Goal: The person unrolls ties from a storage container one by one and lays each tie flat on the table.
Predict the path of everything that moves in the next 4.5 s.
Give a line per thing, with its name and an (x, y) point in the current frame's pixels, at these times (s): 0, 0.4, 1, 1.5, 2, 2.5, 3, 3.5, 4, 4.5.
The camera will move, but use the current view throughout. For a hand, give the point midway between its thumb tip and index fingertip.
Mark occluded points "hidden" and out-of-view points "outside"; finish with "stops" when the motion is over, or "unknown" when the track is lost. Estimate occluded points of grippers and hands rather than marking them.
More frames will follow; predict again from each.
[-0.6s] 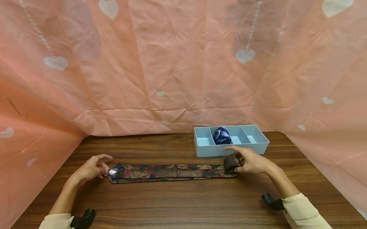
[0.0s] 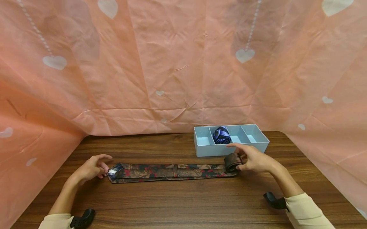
right hand: (235, 157) (236, 159) (234, 160) (236, 162) (236, 161) (239, 160) (242, 160) (242, 160) (243, 159) (245, 159)

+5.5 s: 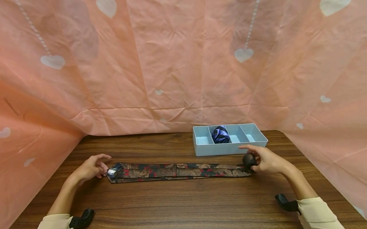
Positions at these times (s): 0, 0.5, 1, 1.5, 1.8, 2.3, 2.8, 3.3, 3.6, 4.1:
dark floral tie: (188, 170) (189, 171) (189, 170) (189, 170) (191, 171) (192, 171) (193, 170) (194, 170) stops
right hand: (249, 158) (252, 160) (252, 163) (252, 162) (256, 159) (262, 157) (269, 159) (269, 160) (273, 157) (282, 153)

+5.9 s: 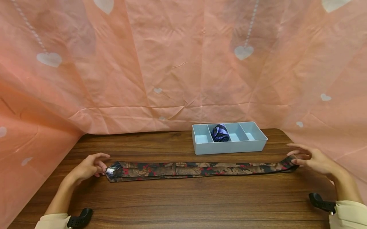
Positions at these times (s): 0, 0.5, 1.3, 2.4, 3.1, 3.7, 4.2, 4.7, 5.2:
left hand: (109, 164) (109, 163) (110, 161) (118, 154) (132, 152) (141, 146) (147, 146) (155, 143) (162, 142)
right hand: (293, 153) (296, 155) (292, 151) (272, 148) (267, 148) (266, 149) (266, 149) (264, 150) (264, 151)

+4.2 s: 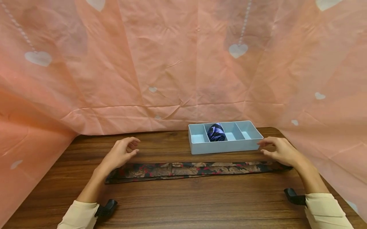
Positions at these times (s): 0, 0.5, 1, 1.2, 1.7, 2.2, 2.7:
left hand: (142, 146) (151, 144) (158, 142) (161, 142) (171, 143) (177, 142) (180, 141)
right hand: (262, 148) (260, 149) (260, 149) (258, 150) (253, 151) stops

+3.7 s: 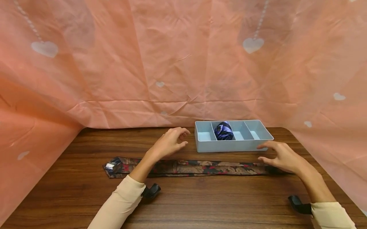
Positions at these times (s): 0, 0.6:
left hand: (193, 139) (201, 137)

